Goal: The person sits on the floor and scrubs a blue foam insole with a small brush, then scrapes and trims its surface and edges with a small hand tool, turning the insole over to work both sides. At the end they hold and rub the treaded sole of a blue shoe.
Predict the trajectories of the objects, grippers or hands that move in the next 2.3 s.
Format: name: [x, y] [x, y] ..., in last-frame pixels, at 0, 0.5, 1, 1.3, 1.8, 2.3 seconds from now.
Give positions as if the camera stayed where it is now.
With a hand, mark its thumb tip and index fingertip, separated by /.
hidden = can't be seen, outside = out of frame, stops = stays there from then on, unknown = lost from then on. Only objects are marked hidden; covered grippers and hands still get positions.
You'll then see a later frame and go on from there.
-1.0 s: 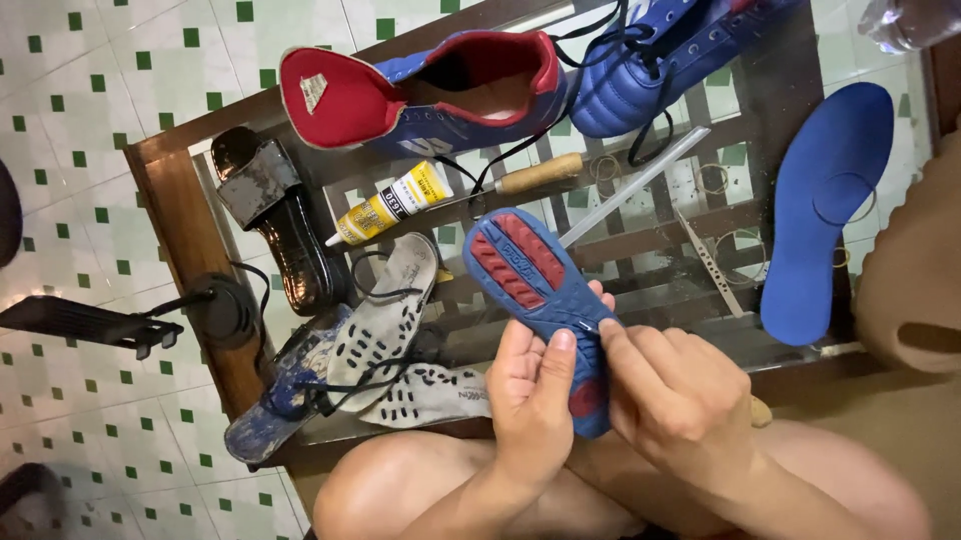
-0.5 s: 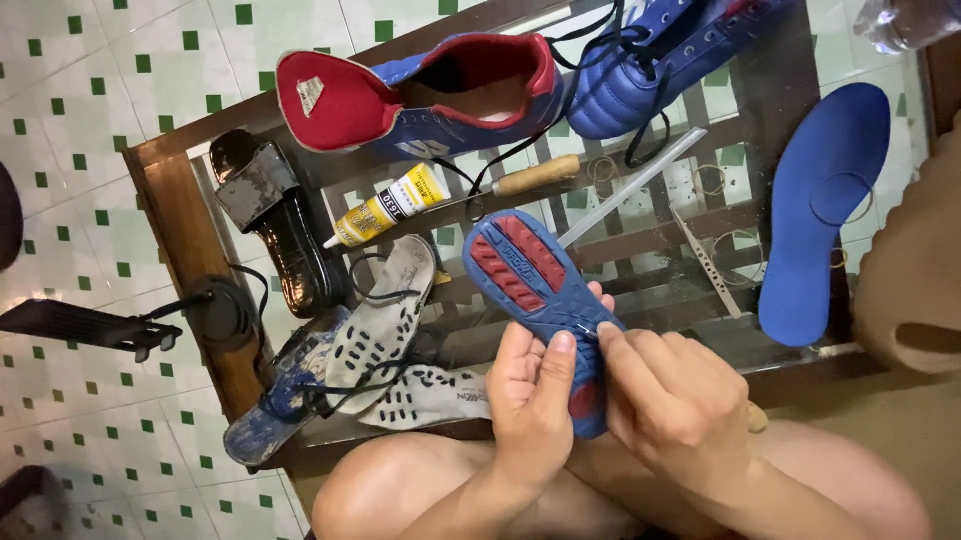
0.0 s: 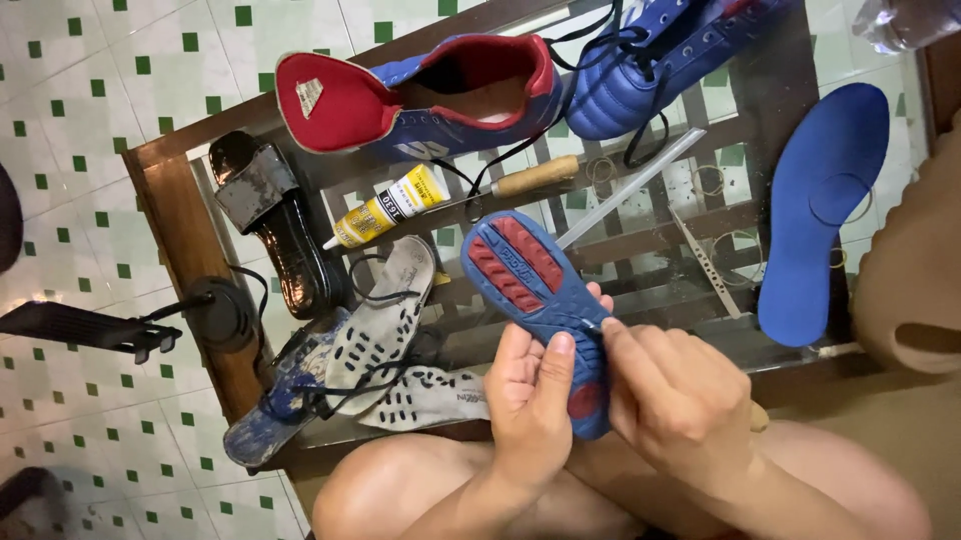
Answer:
small wooden-handled hand tool: [674, 372] [674, 379] [677, 382] [685, 382] [693, 378] [683, 385]
right hand: [619, 352]/[608, 320] [618, 361]/[606, 325] [617, 373]/[607, 328] [628, 349]/[618, 329] [632, 353]/[619, 324] [625, 365]/[614, 333]

